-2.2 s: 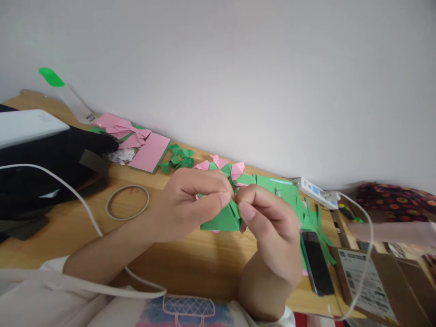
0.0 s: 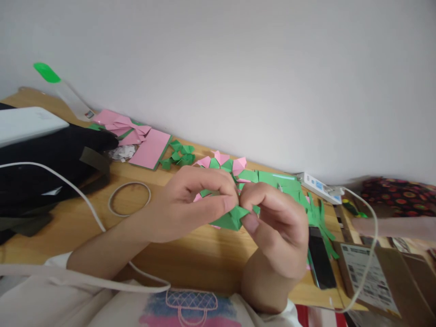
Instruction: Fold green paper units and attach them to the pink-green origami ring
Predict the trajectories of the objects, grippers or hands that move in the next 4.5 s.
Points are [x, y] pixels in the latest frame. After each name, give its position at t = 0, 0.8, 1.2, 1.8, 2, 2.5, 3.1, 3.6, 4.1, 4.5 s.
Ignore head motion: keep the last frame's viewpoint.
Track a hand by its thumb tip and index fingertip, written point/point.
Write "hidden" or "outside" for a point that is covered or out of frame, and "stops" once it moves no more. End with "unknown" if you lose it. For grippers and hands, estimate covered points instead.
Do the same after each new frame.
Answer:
folded green paper unit: [232, 219] [239, 219] [235, 220] [233, 227] [207, 267] [174, 250] [176, 267] stops
roll of double-sided tape: [130, 199] [130, 199] [130, 199] [130, 199] [130, 199] [129, 201] [157, 234] [161, 243] [147, 260] [141, 306]
left hand: [238, 199]/[225, 222] [243, 203]/[232, 224] [244, 198]/[225, 221] [238, 200]/[223, 222] [213, 249]/[201, 271] [142, 217]/[145, 213] [140, 258]/[143, 258] [156, 273]/[163, 277] [146, 284]/[150, 294] [158, 286]/[159, 264]
right hand: [241, 215]/[253, 230] [244, 210]/[253, 227] [248, 201]/[252, 219] [248, 213]/[254, 236] [211, 254]/[229, 276] [175, 247]/[184, 262] [184, 256]/[181, 240] [176, 266]/[183, 260] [173, 265]/[168, 262] [163, 281]/[156, 289]

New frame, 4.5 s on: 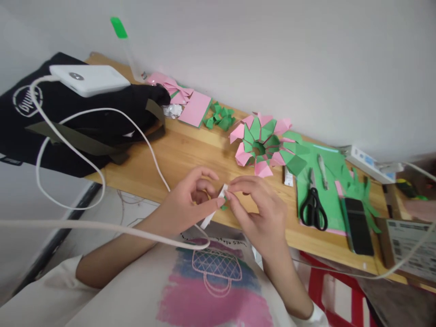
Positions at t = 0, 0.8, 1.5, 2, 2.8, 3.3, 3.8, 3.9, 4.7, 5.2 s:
roll of double-sided tape: [214, 206] [219, 222] [215, 220] [204, 209] [210, 209] [209, 212] [209, 211] [210, 212] [193, 176] [185, 172]
black-handled scissors: [313, 202] [313, 202] [311, 198] [428, 252] [281, 238] [279, 235] [279, 234] [279, 233] [311, 208] [314, 211]
small white tape strip: hidden hidden hidden hidden hidden [233, 184] [234, 186] [234, 186] [238, 195] [239, 199]
left hand: [224, 198]/[221, 187] [227, 209]/[230, 193] [224, 208]/[222, 191] [215, 198]/[215, 180] [226, 202]/[229, 181] [228, 202]/[234, 186] [228, 203]/[235, 188] [229, 203]/[235, 188] [209, 181]/[211, 172] [232, 206]/[242, 200]
right hand: [230, 193]/[227, 195] [249, 202]/[244, 177] [307, 213]/[310, 217] [418, 282]/[366, 248] [284, 271]/[282, 255] [282, 265]/[288, 261] [281, 261]/[291, 263] [281, 257]/[293, 262] [312, 216]/[315, 223] [243, 201]/[239, 197]

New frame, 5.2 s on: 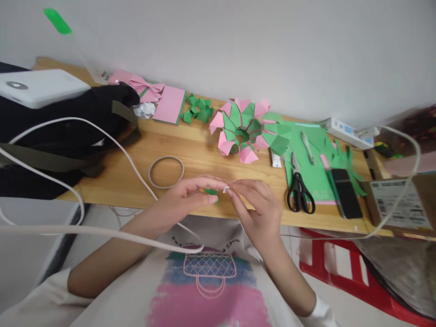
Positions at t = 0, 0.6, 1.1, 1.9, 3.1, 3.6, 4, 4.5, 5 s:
folded green paper unit: [212, 193] [212, 193] [218, 194] [230, 221] [238, 194] [246, 180] stops
small white tape strip: [225, 189] [226, 200] [240, 191] [249, 226] hidden [254, 180] [252, 180] [247, 180] [245, 179]
left hand: [219, 197]/[228, 190] [219, 197]/[228, 189] [218, 198]/[216, 202] [228, 214]/[227, 222] [231, 188]/[233, 201] [233, 178]/[242, 187] [239, 182]/[249, 191] [237, 183]/[250, 191] [239, 184]/[253, 191]
right hand: [230, 191]/[226, 187] [228, 206]/[227, 208] [243, 196]/[245, 192] [250, 215]/[253, 220] [256, 191]/[273, 162] [261, 196]/[263, 187] [255, 180]/[259, 184] [253, 179]/[256, 183] [253, 176]/[255, 182]

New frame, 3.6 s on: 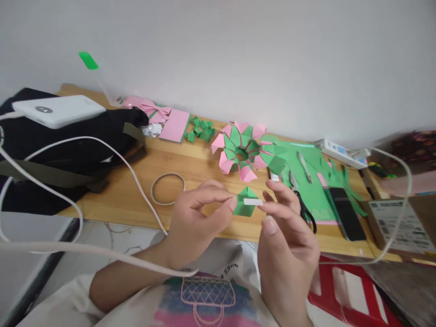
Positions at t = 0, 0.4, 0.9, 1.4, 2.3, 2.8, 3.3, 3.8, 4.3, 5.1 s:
folded green paper unit: [245, 202] [247, 201] [245, 200] [246, 199] [248, 199] [245, 198] [238, 224] [241, 209] [240, 209] [227, 198]
small white tape strip: [253, 202] [251, 202] [247, 201] [245, 201] [247, 204] [245, 205] [240, 219] hidden hidden hidden
left hand: [233, 199]/[242, 209] [240, 203]/[249, 212] [237, 204]/[249, 213] [239, 206]/[252, 213] [239, 209]/[252, 216] [242, 209]/[248, 212] [240, 214]/[236, 227] [228, 225]/[235, 207] [234, 222]/[233, 210] [211, 209]/[206, 206]
right hand: [260, 217]/[261, 209] [254, 202]/[258, 207] [252, 201]/[255, 205] [252, 198]/[254, 204] [251, 201]/[266, 195] [251, 202]/[253, 206] [241, 216]/[243, 223] [253, 204]/[248, 208] [252, 207]/[248, 213] [236, 198]/[233, 205]

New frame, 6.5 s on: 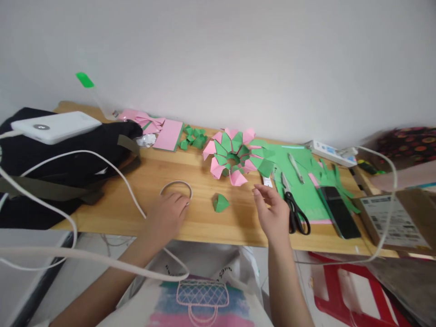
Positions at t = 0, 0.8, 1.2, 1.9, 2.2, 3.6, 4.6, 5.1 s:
pink-green origami ring: [234, 157] [233, 161] [230, 159] [226, 158] [225, 159] [221, 158] stops
left hand: [184, 204]/[189, 207] [225, 187]/[225, 195] [226, 186]/[224, 190] [222, 187]/[221, 193] [222, 185]/[220, 194] [221, 180]/[218, 193] stops
right hand: [253, 191]/[253, 188] [233, 185]/[231, 184] [229, 186]/[227, 189] [226, 185]/[224, 189] [224, 185]/[221, 193] [221, 182]/[218, 191] stops

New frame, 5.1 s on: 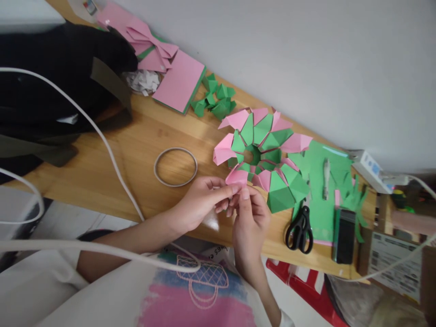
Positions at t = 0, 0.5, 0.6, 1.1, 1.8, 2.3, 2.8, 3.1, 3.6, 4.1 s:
left hand: [249, 187]/[234, 201] [247, 188]/[232, 201] [246, 187]/[233, 200] [243, 189]/[233, 200] [242, 190]/[233, 202] [236, 192]/[233, 200] [240, 192]/[231, 205] [238, 188]/[231, 202] [236, 186]/[232, 202] [239, 192]/[228, 202]
right hand: [243, 191]/[234, 193] [240, 190]/[234, 192] [240, 190]/[234, 192] [240, 187]/[233, 192] [236, 185]/[231, 193] stops

